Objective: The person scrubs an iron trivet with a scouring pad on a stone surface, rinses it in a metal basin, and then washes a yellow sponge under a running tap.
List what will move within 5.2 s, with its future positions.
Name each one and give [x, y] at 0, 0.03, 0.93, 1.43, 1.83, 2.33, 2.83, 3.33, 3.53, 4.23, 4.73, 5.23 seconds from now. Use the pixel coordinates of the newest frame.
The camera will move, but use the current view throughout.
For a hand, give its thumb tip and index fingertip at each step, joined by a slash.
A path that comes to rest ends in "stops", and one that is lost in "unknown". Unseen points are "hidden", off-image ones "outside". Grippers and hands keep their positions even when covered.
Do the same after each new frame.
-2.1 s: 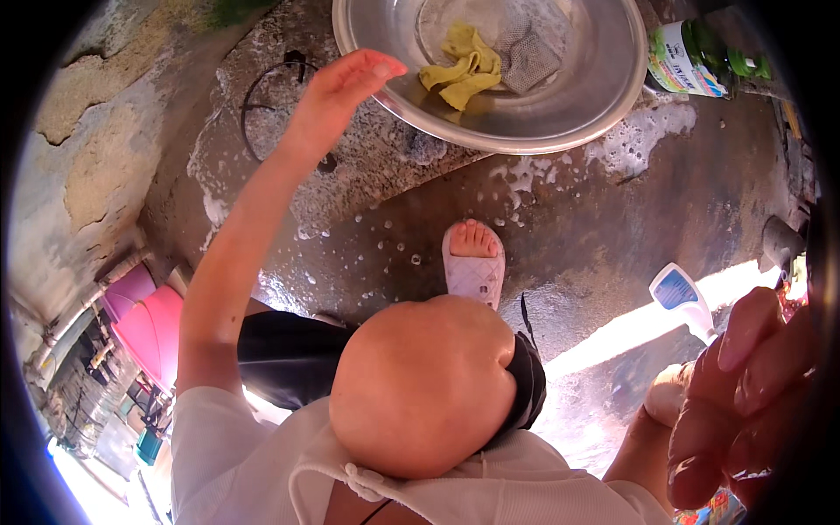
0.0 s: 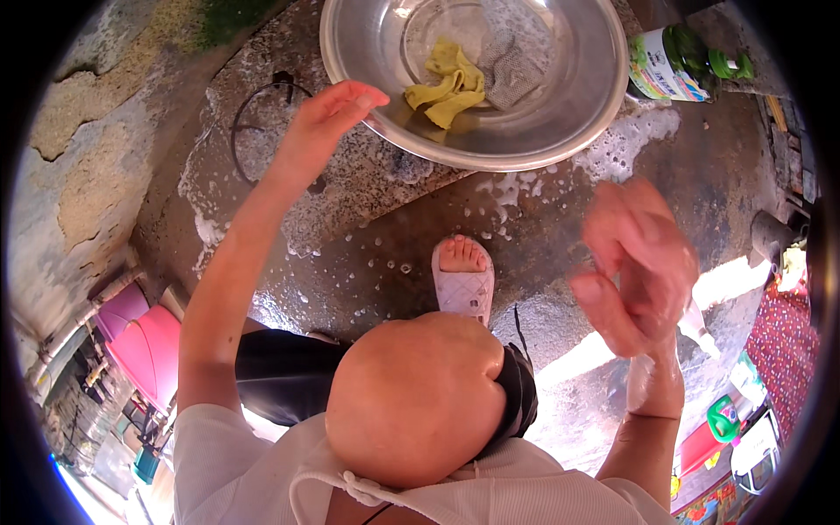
black iron trivet ring: [280, 135] [280, 135] [280, 135] [280, 135] [280, 135] [280, 135] [280, 135] [280, 135] [280, 135] [280, 135] [275, 139] [235, 80]
yellow sponge cloth: [448, 87] [448, 87] [448, 87] [448, 87] [448, 87] [448, 87] [448, 87] [448, 87] [452, 42] [441, 106] stops
left hand: [369, 95]/[383, 98] [369, 96]/[383, 99] [378, 98]/[391, 102] [377, 102]/[388, 103] [380, 100]/[390, 105] [380, 104]/[390, 106] [400, 34]/[416, 35] [429, 11]/outside [358, 64]/[342, 14] [215, 150]/[194, 146] [244, 157]/[244, 163] [177, 84]/[199, 96]
right hand: [575, 293]/[620, 239] [577, 299]/[624, 248] [577, 486]/[651, 492] [569, 505]/[642, 508] [570, 512]/[645, 499] [558, 301]/[568, 215] outside [462, 51]/[456, 38] [462, 53]/[447, 31] outside [538, 196]/[532, 173] [450, 47]/[447, 23]

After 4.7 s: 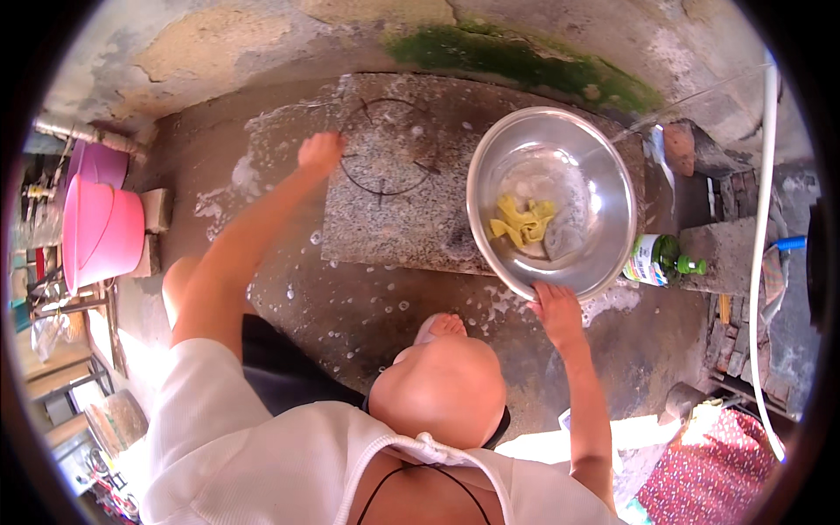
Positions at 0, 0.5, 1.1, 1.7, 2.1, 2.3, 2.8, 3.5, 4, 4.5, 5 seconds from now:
black iron trivet ring: [387, 147] [432, 94] [472, 67] [544, 147] [574, 203] [570, 195] [583, 180] [551, 149] [563, 147] [587, 172] [586, 164]
round steel basin: [551, 205] [551, 205] [546, 195] [555, 309] [554, 346] stops
yellow sponge cloth: [522, 222] [522, 222] [522, 222] [531, 291] [537, 355] stops
gray mesh scouring pad: [563, 238] [563, 238] [563, 238] [570, 293] [571, 361] stops
left hand: [342, 138]/[333, 142] [381, 48]/[379, 71] [446, 26]/[432, 45] [552, 91]/[528, 105] [579, 157]/[568, 170] [570, 148]/[568, 163] [600, 126]/[589, 153] [570, 107]/[568, 131] [577, 161]/[570, 171] [587, 97]/[576, 123] [608, 112]/[598, 127]
right hand: [533, 303]/[538, 285] [560, 185]/[562, 170] [553, 284]/[564, 262] [533, 394]/[532, 380] [539, 384]/[543, 364] [580, 218]/[588, 202] [604, 163]/[601, 176] [567, 158]/[570, 165] [605, 133]/[588, 129] [619, 145]/[615, 142] [579, 168]/[561, 171]

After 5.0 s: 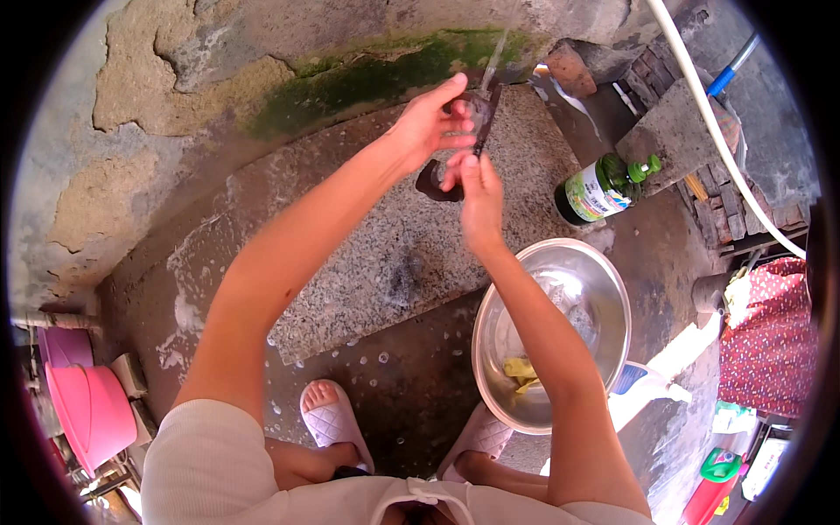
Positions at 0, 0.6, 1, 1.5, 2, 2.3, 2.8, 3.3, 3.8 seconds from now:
black iron trivet ring: [472, 142] [464, 144] [440, 155] [465, 149] [485, 163] [490, 153] [497, 151] [466, 144] [432, 124]
left hand: [462, 76]/[463, 98] [432, 74]/[426, 95] [461, 94]/[462, 114] [458, 69]/[440, 58] [480, 98]/[462, 92] [440, 62]/[447, 92] [461, 94]/[453, 123] [450, 97]/[474, 119] [407, 67]/[405, 106]
right hand: [465, 149]/[451, 163] [477, 114]/[456, 137] [483, 112]/[455, 137] [492, 126]/[466, 157] [539, 169]/[519, 206] [576, 163]/[547, 173] [575, 157]/[551, 140] [537, 100]/[506, 97] [465, 81]/[466, 97]

